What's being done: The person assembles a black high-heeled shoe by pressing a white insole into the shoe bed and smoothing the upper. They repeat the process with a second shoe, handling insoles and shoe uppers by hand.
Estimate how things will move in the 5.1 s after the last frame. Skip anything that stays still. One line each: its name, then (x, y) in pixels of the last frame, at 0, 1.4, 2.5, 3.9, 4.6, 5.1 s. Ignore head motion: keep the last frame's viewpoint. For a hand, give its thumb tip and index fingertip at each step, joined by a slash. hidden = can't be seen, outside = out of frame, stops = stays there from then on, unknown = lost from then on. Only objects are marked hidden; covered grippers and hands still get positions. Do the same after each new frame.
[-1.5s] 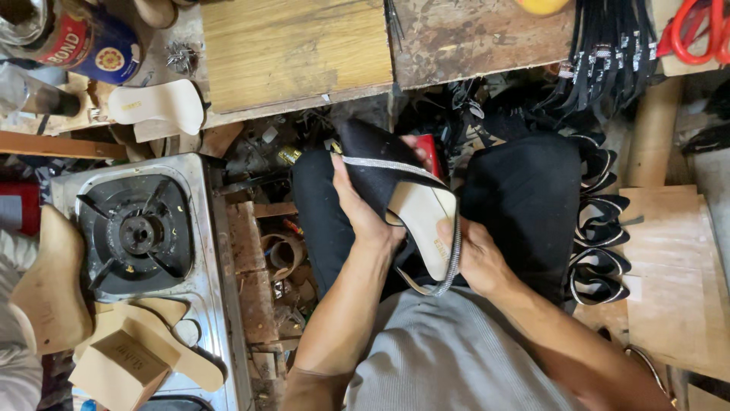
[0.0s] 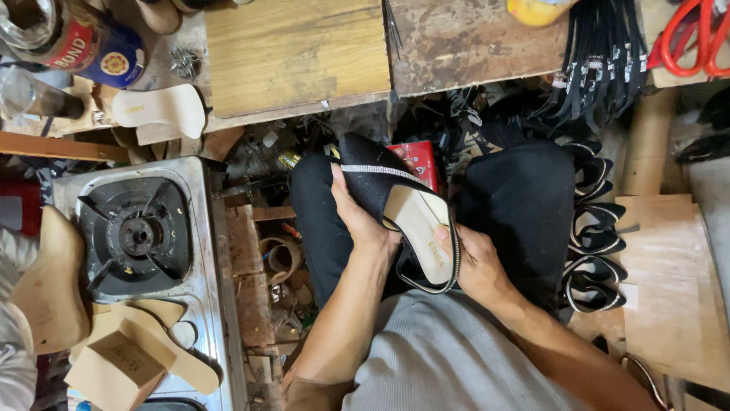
black slingback shoe with rhinestone strap and white insole: (399, 203) (412, 249) (434, 256) (435, 265) (434, 267) (411, 221)
left hand: (329, 166)/(397, 154) (421, 205)/(432, 174) (413, 196)/(423, 179) (426, 187)/(418, 199) (419, 181)/(411, 195) (356, 159)/(360, 160)
right hand: (440, 233)/(431, 240) (466, 175)/(443, 182) (434, 219)/(440, 192) (452, 219)/(440, 193) (430, 244)/(431, 235) (462, 214)/(445, 198)

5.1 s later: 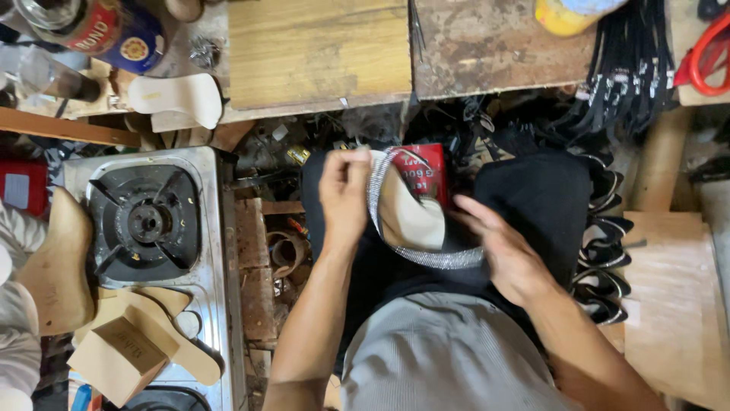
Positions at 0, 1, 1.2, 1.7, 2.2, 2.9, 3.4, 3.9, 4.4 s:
black slingback shoe with rhinestone strap and white insole: (424, 226) (479, 256) (464, 255) (456, 262) (454, 264) (446, 260) (421, 197) (394, 193) (384, 177)
left hand: (372, 160)/(376, 161) (419, 255)/(437, 229) (459, 258)/(463, 228) (448, 254)/(442, 219) (441, 270)/(425, 219) (421, 295)/(410, 235) (425, 242)/(404, 192) (347, 184)/(402, 163) (308, 161)/(382, 135)
right hand: (477, 223)/(460, 205) (493, 192)/(494, 184) (474, 190)/(477, 181) (459, 196)/(463, 189) (452, 195)/(457, 187) (461, 182)/(455, 175) (455, 226)/(441, 216) (447, 223)/(434, 217) (441, 220)/(430, 201)

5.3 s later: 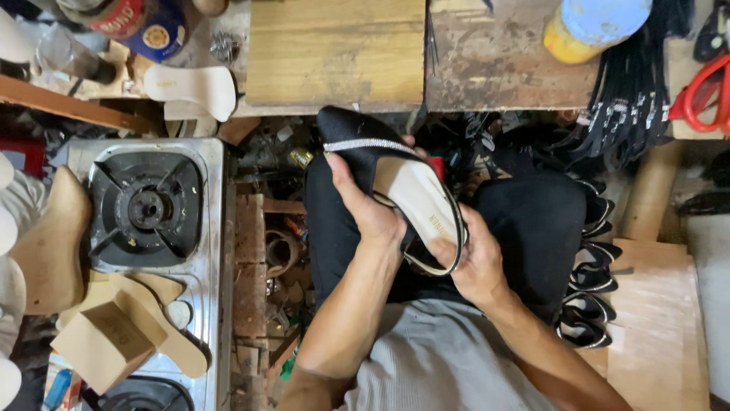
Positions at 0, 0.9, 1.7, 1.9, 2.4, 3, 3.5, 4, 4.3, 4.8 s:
black slingback shoe with rhinestone strap and white insole: (397, 185) (418, 205) (402, 195) (400, 199) (416, 206) (376, 184) (372, 190) (382, 196) (396, 205) (419, 223)
left hand: (324, 158)/(404, 141) (353, 183)/(425, 163) (333, 174)/(401, 150) (329, 178)/(396, 150) (358, 191)/(406, 170) (299, 164)/(370, 140) (293, 172)/(374, 147) (310, 176)/(396, 156) (328, 188)/(397, 165) (360, 201)/(411, 185)
right hand: (433, 244)/(445, 207) (448, 213)/(444, 210) (412, 283)/(423, 233) (407, 287)/(419, 235) (399, 285)/(417, 228) (420, 291)/(429, 254) (438, 250)/(437, 218) (450, 242)/(446, 224) (440, 230)/(445, 234) (442, 226)/(434, 233)

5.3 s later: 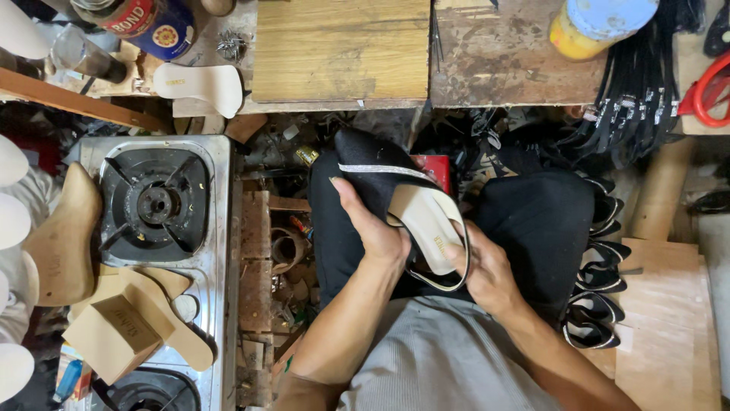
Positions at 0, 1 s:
black slingback shoe with rhinestone strap and white insole: (405, 203) (417, 158)
left hand: (337, 183)/(395, 159) (383, 165)/(434, 151)
right hand: (448, 246)/(444, 226) (458, 210)/(448, 193)

